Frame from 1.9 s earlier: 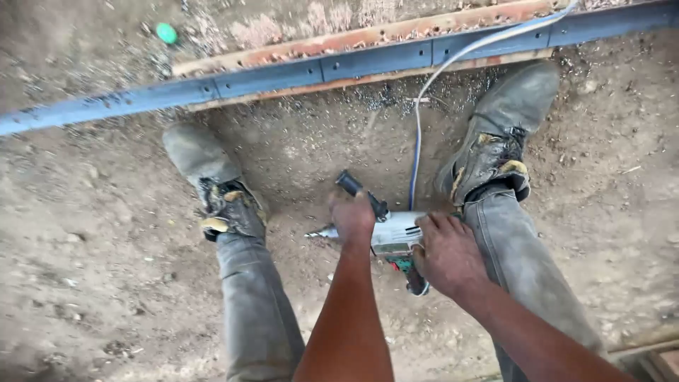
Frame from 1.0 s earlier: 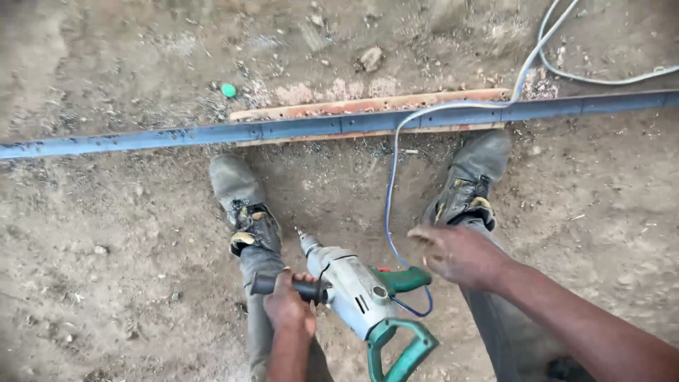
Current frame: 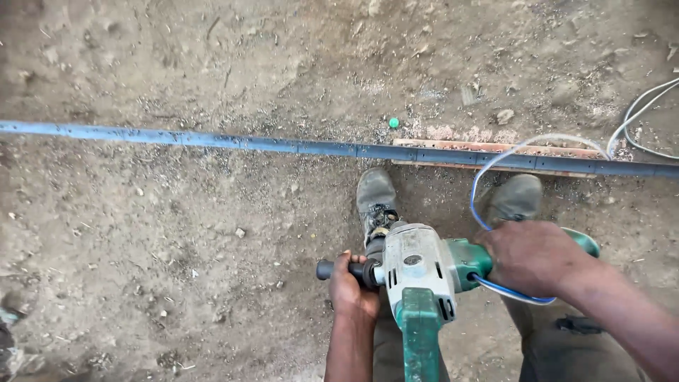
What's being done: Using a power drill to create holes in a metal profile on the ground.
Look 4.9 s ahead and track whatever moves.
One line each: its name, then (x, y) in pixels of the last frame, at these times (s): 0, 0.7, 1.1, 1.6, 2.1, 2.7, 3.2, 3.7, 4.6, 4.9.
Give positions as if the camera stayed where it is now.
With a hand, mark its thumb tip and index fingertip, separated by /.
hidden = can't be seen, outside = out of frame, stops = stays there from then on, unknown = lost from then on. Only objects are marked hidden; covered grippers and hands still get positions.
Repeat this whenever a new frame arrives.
green and silver power drill: (416, 267) (534, 281) (509, 247) (450, 204) (444, 202) (440, 200) (445, 190) (444, 189) (445, 183) (443, 173)
left hand: (350, 251)/(349, 258) (448, 249)/(448, 253) (436, 209)/(435, 211) (393, 161)/(399, 168) (395, 163)/(402, 169) (385, 158)/(377, 172) (386, 151)/(379, 164) (381, 157)/(384, 168) (375, 162)/(374, 175) (386, 160)/(394, 165)
right hand: (479, 256)/(479, 256) (613, 296)/(615, 295) (580, 257)/(552, 237) (499, 223)/(490, 208) (497, 224)/(485, 203) (493, 209)/(486, 193) (491, 198)/(490, 193) (500, 182)/(496, 182) (506, 174)/(503, 175) (505, 166)/(501, 170)

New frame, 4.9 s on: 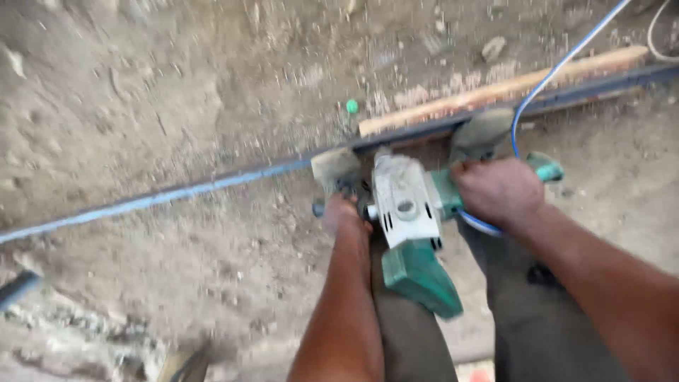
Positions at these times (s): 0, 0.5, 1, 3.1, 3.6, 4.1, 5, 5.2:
green and silver power drill: (404, 203) (408, 210) (428, 230) (422, 219) (429, 213) (427, 201) (475, 227) (481, 216)
left hand: (340, 198)/(354, 194) (347, 200)/(345, 208) (363, 204)/(367, 210) (359, 222)/(351, 217) (358, 214)/(356, 210) (362, 196)/(362, 197) (412, 181)/(408, 179) (417, 174)/(414, 173)
right hand: (472, 185)/(469, 187) (473, 207)/(467, 196) (488, 233)/(477, 211) (485, 209)/(487, 201) (483, 203)/(483, 195) (487, 196)/(479, 186) (532, 246)/(531, 234) (536, 237)/(535, 222)

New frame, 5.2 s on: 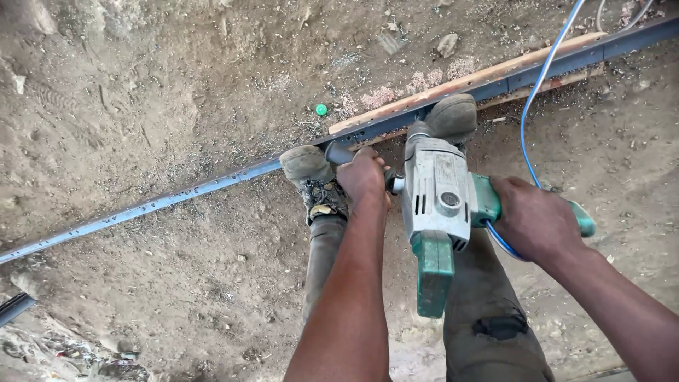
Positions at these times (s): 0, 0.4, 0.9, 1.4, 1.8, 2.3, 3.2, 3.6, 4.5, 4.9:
green and silver power drill: (438, 193) (458, 186) (472, 173) (455, 153) (461, 157) (465, 170) (464, 183) stops
left hand: (373, 155)/(371, 155) (391, 157)/(392, 156) (392, 161)/(399, 164) (380, 156)/(383, 163) (391, 179)/(395, 186) (392, 183)/(400, 180) (383, 171)/(387, 177) (378, 166)/(383, 160) (381, 177)/(384, 181) (375, 175)/(380, 179)
right hand: (495, 211)/(495, 197) (523, 198)/(519, 190) (550, 176)/(538, 171) (540, 153)/(534, 152) (532, 141)/(536, 137) (533, 132)/(533, 128) (532, 171)/(529, 156) (532, 164)/(526, 155) (530, 152)/(527, 140) (534, 150)/(533, 139)

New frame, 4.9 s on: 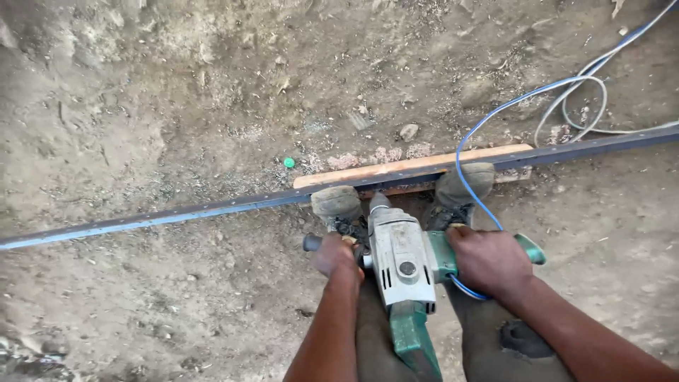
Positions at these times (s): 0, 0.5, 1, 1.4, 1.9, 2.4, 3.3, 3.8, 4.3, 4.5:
green and silver power drill: (401, 260) (385, 251) (398, 249) (400, 274) (409, 269) (415, 271) (416, 264) (418, 264) (417, 260) (422, 260)
left hand: (327, 236)/(332, 238) (340, 239)/(349, 239) (334, 230)/(341, 233) (342, 243)/(350, 246) (350, 242)/(348, 244) (352, 239)/(347, 246) (355, 234)/(351, 232) (355, 232)/(353, 230) (354, 223)/(359, 230) (355, 225)/(358, 230)
right hand: (455, 255)/(456, 244) (449, 233)/(448, 233) (452, 258)/(449, 245) (462, 275)/(453, 261) (469, 283)/(464, 266) (472, 272)/(469, 259) (478, 261)/(475, 252) (477, 258)/(473, 247) stops

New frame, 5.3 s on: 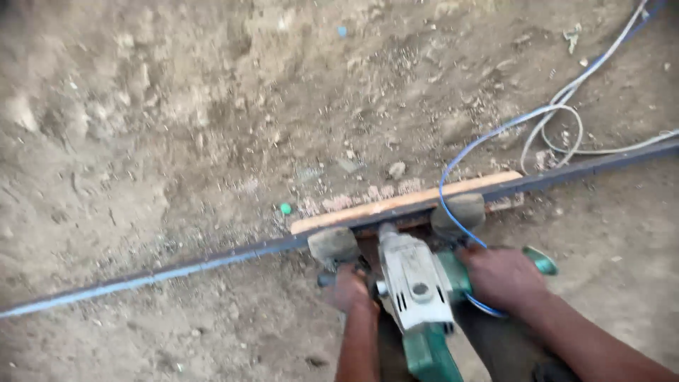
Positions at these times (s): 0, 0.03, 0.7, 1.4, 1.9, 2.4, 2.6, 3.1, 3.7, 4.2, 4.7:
green and silver power drill: (414, 283) (413, 286) outside outside outside (520, 361) (520, 324) (508, 303) (510, 303) (509, 305) (501, 294)
left hand: (357, 271)/(353, 278) (358, 270)/(355, 278) (380, 351)/(384, 354) (385, 366)/(389, 371) outside (426, 328)/(422, 335) (435, 295)/(432, 297) (431, 273)/(424, 272) (431, 279)/(425, 277) (430, 279)/(431, 278) (423, 269)/(422, 266)
right hand: (482, 280)/(475, 275) (483, 285)/(475, 279) outside/(528, 367) outside outside (605, 360)/(572, 336) (594, 326)/(566, 302) (585, 305)/(549, 279) (589, 300)/(548, 273) (588, 296)/(547, 270) (572, 284)/(556, 267)

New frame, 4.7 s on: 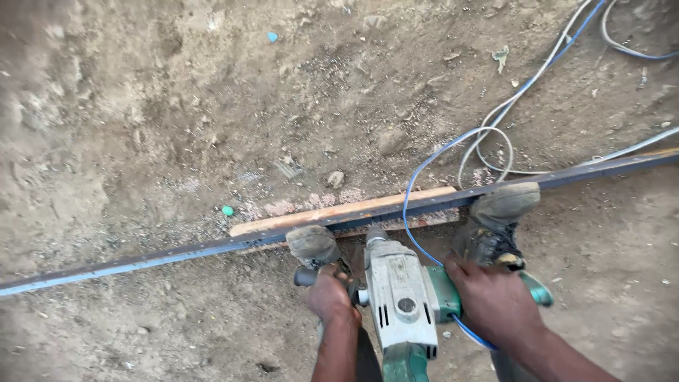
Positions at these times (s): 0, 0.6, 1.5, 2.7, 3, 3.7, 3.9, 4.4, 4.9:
green and silver power drill: (399, 297) (393, 295) (384, 284) (384, 268) (385, 279) (409, 305) (429, 308) (422, 309) (412, 311)
left hand: (331, 269)/(330, 267) (327, 268)/(341, 274) (319, 272)/(331, 275) (331, 275)/(330, 271) (340, 277)/(340, 272) (342, 277)/(340, 276) (359, 276)/(355, 274) (354, 279)/(354, 277) (346, 272)/(343, 269)
right hand: (463, 291)/(452, 274) (457, 295)/(449, 280) (453, 286)/(444, 274) (439, 264)/(436, 254) (452, 278)/(442, 265) (473, 310)/(462, 298) (494, 308)/(477, 291) (488, 308)/(471, 291) (473, 320)/(458, 290)

